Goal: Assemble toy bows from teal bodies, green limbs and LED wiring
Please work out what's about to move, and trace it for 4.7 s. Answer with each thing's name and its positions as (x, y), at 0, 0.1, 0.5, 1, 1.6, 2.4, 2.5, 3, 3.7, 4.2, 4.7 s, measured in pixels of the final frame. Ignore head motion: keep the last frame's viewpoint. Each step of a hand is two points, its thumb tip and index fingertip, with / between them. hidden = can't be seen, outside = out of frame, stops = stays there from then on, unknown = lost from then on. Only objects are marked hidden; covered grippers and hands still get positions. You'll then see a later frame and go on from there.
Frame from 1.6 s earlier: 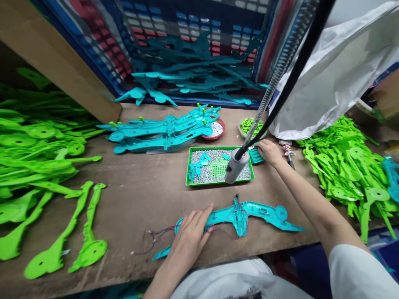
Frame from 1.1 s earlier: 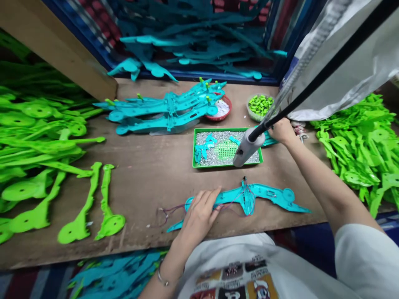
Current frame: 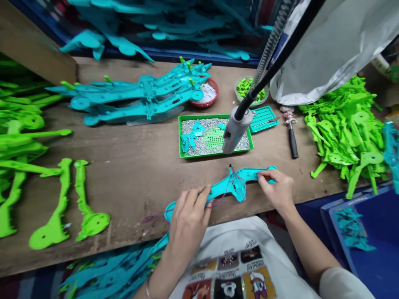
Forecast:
teal bow body: (236, 184) (237, 184) (237, 183) (234, 182) (234, 182) (228, 183) (228, 184) (228, 184) (227, 185) (229, 185) (236, 184)
thin red and blue LED wiring: (221, 196) (221, 196) (221, 196) (221, 196) (221, 196) (221, 196) (221, 196) (225, 199) (230, 197) (243, 184) (247, 172)
left hand: (208, 201)/(213, 185) (208, 202)/(214, 185) (207, 201)/(213, 186) (206, 200)/(211, 186) (206, 200)/(211, 185) (202, 194)/(208, 184) (202, 195)/(207, 184) (202, 195)/(206, 184) (214, 197)/(214, 191) (241, 232)/(241, 221) (244, 178)/(244, 177)
right hand: (262, 175)/(258, 174) (262, 175)/(256, 174) (269, 152)/(262, 147) (259, 116)/(255, 116) (259, 172)/(256, 172) (248, 173)/(239, 169) (239, 170)/(227, 169) (241, 172)/(238, 170) (247, 170)/(244, 169) (249, 170)/(243, 171) (248, 178)/(250, 173)

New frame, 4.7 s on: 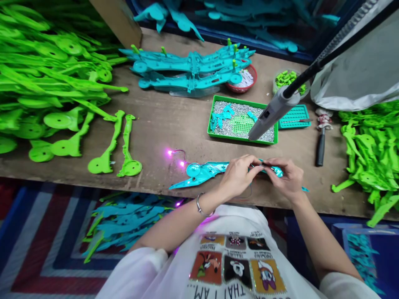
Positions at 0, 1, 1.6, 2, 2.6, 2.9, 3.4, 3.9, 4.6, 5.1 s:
teal bow body: (254, 169) (245, 170) (246, 169) (246, 169) (246, 169) (246, 169) (245, 169) (246, 170) (247, 167) (249, 169)
thin red and blue LED wiring: (262, 166) (230, 163) (221, 162) (228, 160) (254, 175) (250, 170) (247, 170) (249, 172) (251, 170) (254, 171)
left hand: (262, 166)/(262, 166) (195, 166)/(206, 158) (184, 161)/(187, 159) (191, 159)/(198, 154) (246, 179)/(247, 181) (242, 170)/(246, 161) (231, 170)/(231, 165) (239, 177)/(235, 172) (238, 173)/(239, 173) (243, 165)/(247, 172)
right hand: (265, 169)/(268, 164) (282, 165)/(276, 163) (242, 202)/(235, 197) (266, 204)/(259, 201) (266, 197)/(271, 169) (252, 177)/(248, 166) (267, 170)/(266, 172) (264, 170)/(263, 172) (260, 166)/(258, 169) (263, 170)/(260, 171)

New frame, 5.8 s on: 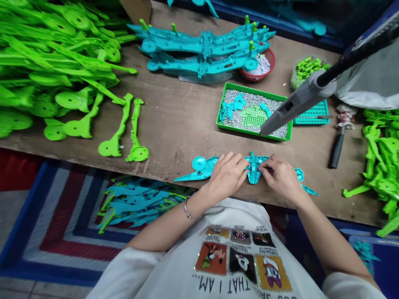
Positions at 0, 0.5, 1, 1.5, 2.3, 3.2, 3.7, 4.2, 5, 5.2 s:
thin red and blue LED wiring: (254, 169) (257, 168) (250, 169) (244, 170) (242, 172) (233, 172) (214, 164) (218, 162) (192, 165) (197, 157)
left hand: (247, 170)/(246, 170) (249, 164)/(249, 166) (237, 169)/(241, 172) (223, 170)/(226, 174) (224, 174)/(228, 175) (213, 174)/(216, 175) (170, 159)/(168, 160) (171, 154)/(166, 155) (188, 166)/(188, 167) (148, 144)/(148, 141)
right hand: (262, 168)/(260, 170) (263, 168)/(258, 169) (259, 169)/(256, 168) (263, 167)/(259, 159) (257, 178)/(254, 168) (263, 173)/(254, 166) (267, 170)/(263, 163) (269, 175)/(266, 175) (198, 174)/(193, 156) (199, 158)/(199, 156)

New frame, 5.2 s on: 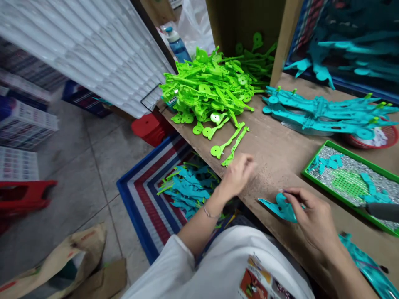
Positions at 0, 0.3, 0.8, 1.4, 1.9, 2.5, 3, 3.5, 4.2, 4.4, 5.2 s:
thin red and blue LED wiring: (284, 193) (310, 199) (315, 202) (311, 205) (311, 205) (311, 206) (308, 201) (281, 188) (282, 190) (280, 191) (283, 198)
green bow limb with disc end: (234, 148) (240, 149) (276, 168) (273, 177) (275, 180) (274, 182) (273, 186) stops
left hand: (254, 164)/(254, 161) (240, 154)/(238, 145) (287, 170)/(275, 164) (285, 180)/(271, 158) (287, 186)/(270, 154) (283, 186)/(275, 160) (286, 235)/(295, 194) (275, 189)/(272, 190) (265, 190)/(266, 184) (265, 190)/(267, 182) (278, 194)/(272, 179)
right hand: (287, 195)/(284, 192) (312, 203)/(311, 198) (317, 206)/(314, 202) (314, 207)/(309, 204) (315, 210)/(310, 206) (315, 211)/(309, 205) (312, 205)/(307, 202) (282, 193)/(281, 183) (278, 189)/(279, 193) (277, 191)/(277, 194) (279, 195)/(279, 197)

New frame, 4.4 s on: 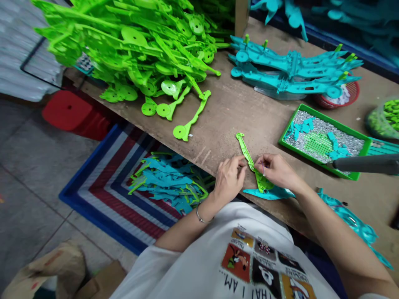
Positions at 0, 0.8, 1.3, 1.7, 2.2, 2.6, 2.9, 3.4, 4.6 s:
thin red and blue LED wiring: (259, 166) (262, 172) (262, 173) (252, 176) (251, 177) (248, 175) (252, 160) (250, 157) (249, 151)
left hand: (245, 168)/(246, 159) (258, 170)/(250, 156) (260, 174)/(254, 161) (261, 172)/(252, 162) (259, 172)/(252, 161) (259, 173)/(252, 163) (257, 170)/(252, 157) stops
right hand: (256, 167)/(256, 169) (258, 170)/(258, 171) (265, 172)/(260, 172) (261, 181)/(253, 173) (263, 182)/(256, 168) (253, 170)/(239, 166) (254, 159)/(249, 159) (254, 158)/(248, 156) (252, 150)/(246, 148)

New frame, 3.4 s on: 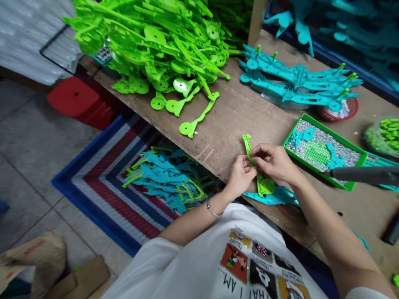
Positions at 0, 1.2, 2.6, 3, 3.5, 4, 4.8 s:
thin red and blue LED wiring: (252, 159) (251, 153) (250, 152) (250, 153) (253, 161) (258, 172) (260, 175)
right hand: (256, 159)/(250, 158) (254, 152)/(249, 150) (253, 151)/(248, 144) (255, 155)/(252, 148) (261, 157)/(255, 146) (266, 192)/(267, 180) (270, 190)/(263, 181)

